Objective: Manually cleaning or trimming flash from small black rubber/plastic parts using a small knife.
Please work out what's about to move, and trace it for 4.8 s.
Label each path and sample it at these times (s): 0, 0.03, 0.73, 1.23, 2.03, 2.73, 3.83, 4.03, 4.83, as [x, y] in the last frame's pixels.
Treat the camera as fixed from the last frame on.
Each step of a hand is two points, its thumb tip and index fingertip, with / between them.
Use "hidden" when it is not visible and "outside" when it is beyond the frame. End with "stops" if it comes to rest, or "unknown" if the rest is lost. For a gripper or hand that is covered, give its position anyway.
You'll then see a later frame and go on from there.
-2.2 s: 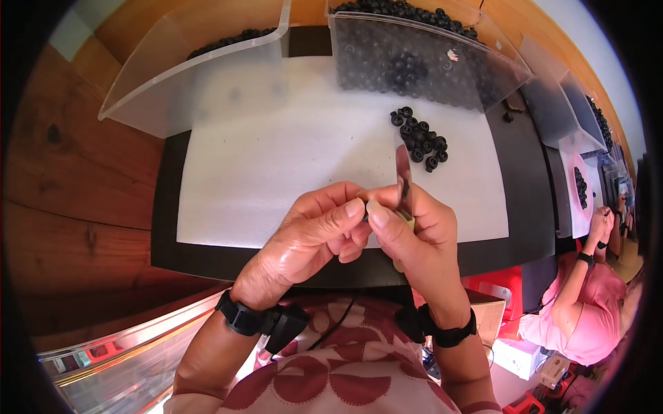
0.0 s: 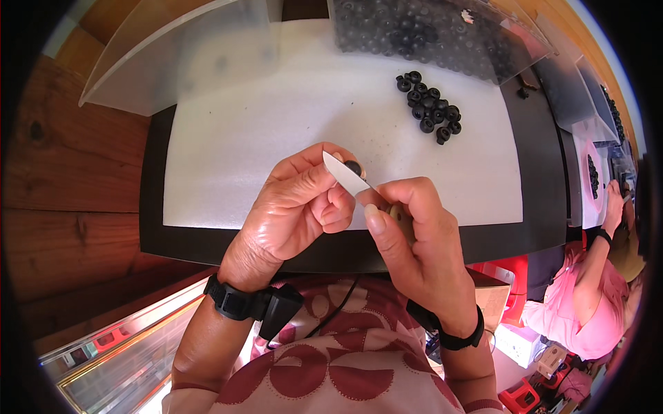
small knife with pale handle: [367, 195] [367, 194] [367, 163] [382, 171] [463, 190] [493, 195] [445, 179] [417, 179] [368, 206]
small black rubber part: [352, 169] [352, 169] [357, 183] [345, 179] hidden hidden hidden hidden hidden
small black rubber part: hidden hidden hidden hidden hidden hidden [385, 172] [369, 191] [352, 180]
left hand: [326, 158]/[350, 163] [326, 158]/[350, 163] [336, 156]/[353, 165] [328, 156]/[352, 164] outside [445, 145]/[430, 132] [387, 167]/[384, 169] [363, 180]/[371, 182] [332, 171]/[352, 167]
right hand: [370, 215]/[389, 197] [370, 215]/[389, 197] [372, 185]/[386, 179] [355, 175]/[368, 162] [441, 206]/[437, 200] [475, 205]/[470, 202] [444, 201]/[435, 190] [405, 205]/[410, 192] [374, 226]/[391, 208]

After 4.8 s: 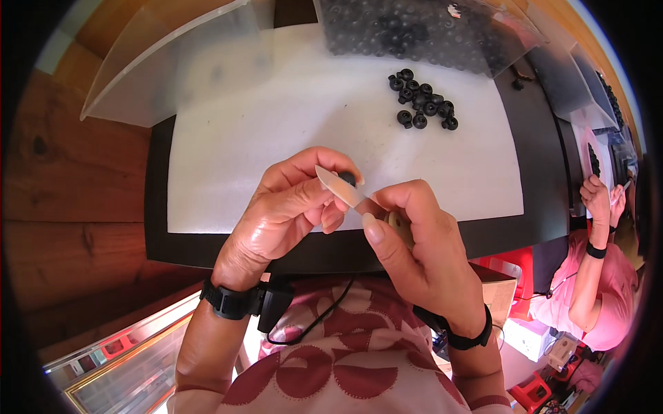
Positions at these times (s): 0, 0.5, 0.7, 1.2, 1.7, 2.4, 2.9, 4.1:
small knife with pale handle: [364, 205] [362, 205] [365, 202] [362, 179] [375, 170] [403, 161] [464, 187] [433, 176]
small black rubber part: [346, 180] [347, 180] [347, 178] [351, 191] [343, 183] [275, 121] hidden hidden
small black rubber part: [404, 118] [404, 118] [404, 118] [404, 118] [404, 118] [404, 118] [404, 118] [383, 164]
left hand: [326, 172]/[347, 167] [327, 174]/[347, 166] [327, 175]/[347, 166] [337, 176]/[350, 173] [325, 174]/[346, 167] [249, 112]/[277, 102] [241, 32]/[260, 27] [373, 147]/[373, 164]
right hand: [370, 224]/[386, 205] [369, 226]/[384, 210] [371, 225]/[387, 207] [369, 200]/[382, 189] [365, 186]/[376, 178] [381, 187]/[382, 191] [443, 210]/[443, 202] [417, 189]/[421, 178]

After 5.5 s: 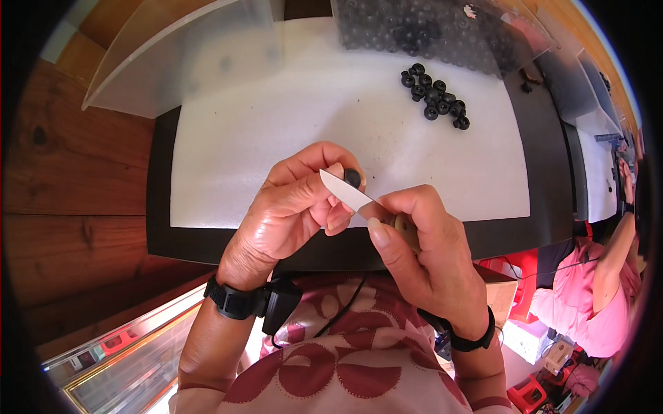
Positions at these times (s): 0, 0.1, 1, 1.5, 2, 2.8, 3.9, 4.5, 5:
small knife with pale handle: [367, 206] [368, 206] [368, 193] [396, 169] [374, 170] [454, 185] [480, 177] [424, 163] [392, 179]
small black rubber part: [351, 178] [353, 178] [353, 169] [353, 175] [353, 193] hidden hidden hidden hidden
small black rubber part: [431, 112] [431, 112] [431, 112] [431, 112] [431, 112] [431, 112] [411, 145] [377, 200] [377, 181]
left hand: [328, 162]/[351, 168] [328, 161]/[351, 167] [329, 161]/[344, 161] [333, 163]/[349, 165] [347, 181]/[359, 177] [135, 1]/outside [417, 153]/[411, 141] [374, 187]/[386, 187] [356, 168]/[373, 168]
right hand: [376, 228]/[393, 209] [377, 228]/[394, 209] [377, 211]/[394, 200] [399, 190]/[412, 181] [361, 194]/[368, 187] [440, 203]/[440, 199] [467, 194]/[464, 188] [403, 191]/[410, 174] [371, 195]/[376, 174]

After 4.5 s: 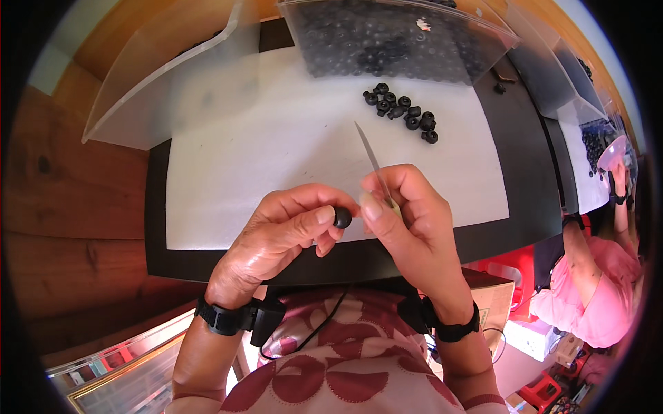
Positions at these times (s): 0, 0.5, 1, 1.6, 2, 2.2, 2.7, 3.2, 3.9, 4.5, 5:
small knife with pale handle: [381, 180] [349, 197] [337, 182] [382, 172] [359, 197] [355, 216] [351, 219] [353, 217] [368, 174] [359, 178] [363, 174]
small black rubber part: [341, 217] [339, 200] [338, 200] [337, 200] [332, 198] [333, 193] [332, 195] [335, 194] [332, 197] [332, 212] [324, 199]
left hand: [333, 206]/[350, 204] [317, 191]/[337, 189] [313, 183]/[340, 186] [320, 186]/[347, 189] [315, 182]/[339, 192] [310, 185]/[333, 190] [307, 184]/[331, 189] [310, 188]/[331, 188] [314, 188]/[339, 190] [314, 200]/[342, 201] [318, 198]/[337, 191]
right hand: [362, 208]/[370, 191] [332, 213]/[335, 194] [332, 202]/[340, 200] [357, 194]/[359, 190] [356, 215]/[368, 201] [361, 234]/[375, 216] [359, 239]/[373, 222] [361, 236]/[375, 222] [367, 197]/[377, 192] [345, 190]/[354, 195] [336, 198]/[343, 201]

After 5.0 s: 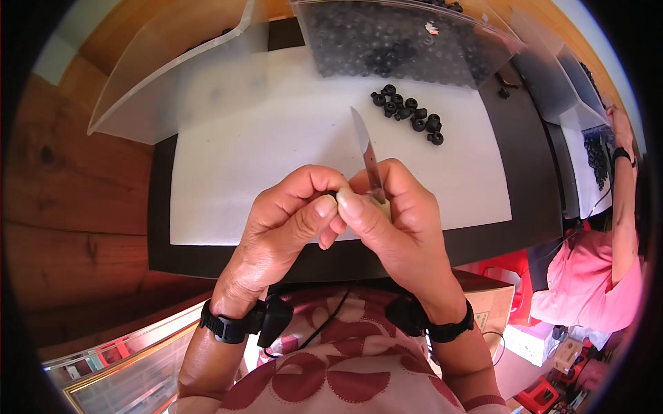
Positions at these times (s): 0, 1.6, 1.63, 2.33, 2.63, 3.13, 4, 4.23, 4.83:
small knife with pale handle: [372, 172] [429, 189] [434, 189] [461, 190] [437, 172] [375, 199] [366, 215] [361, 220] [359, 219]
small black rubber part: [378, 99] [378, 99] [378, 99] [375, 105] [375, 180] [352, 200] [339, 202] [345, 196] [343, 196]
left hand: [328, 194]/[345, 189] [235, 73]/[242, 56] [272, 87]/[284, 72] [374, 112]/[369, 103] [371, 167]/[380, 183] [332, 178]/[362, 190] [322, 173]/[346, 196] [323, 172]/[348, 195] [317, 180]/[348, 192]
right hand: [346, 194]/[352, 198] [405, 211]/[402, 209] [409, 210]/[406, 208] [443, 201]/[434, 199] [414, 192]/[412, 181] [355, 214]/[357, 192] [372, 234]/[384, 217] [367, 239]/[379, 219] [366, 237]/[381, 219]

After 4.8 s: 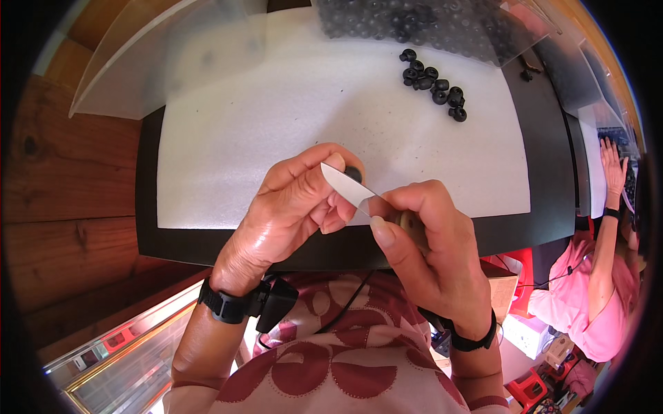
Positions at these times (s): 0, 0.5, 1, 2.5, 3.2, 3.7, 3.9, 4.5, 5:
small knife with pale handle: [371, 204] [365, 196] [391, 158] [460, 185] [469, 172] [447, 155] [410, 145] [376, 172] [360, 195]
small black rubber part: [352, 175] [350, 172] [346, 187] hidden hidden hidden hidden hidden hidden
small black rubber part: [409, 76] [409, 76] [409, 76] hidden [394, 89] [377, 126] [368, 170] [341, 170] [337, 165]
left hand: [321, 155]/[357, 169] [318, 157]/[356, 170] [327, 154]/[358, 184] [406, 87]/[400, 65] [389, 97]/[382, 81] [367, 118]/[375, 124] [350, 149]/[374, 160] [322, 154]/[350, 158] [311, 152]/[335, 154]
right hand: [378, 225]/[397, 206] [375, 212]/[392, 200] [392, 182]/[399, 176] [448, 204]/[451, 197] [455, 189]/[453, 185] [436, 175]/[432, 166] [385, 166]/[391, 154] [374, 194]/[385, 180] [369, 221]/[385, 202]

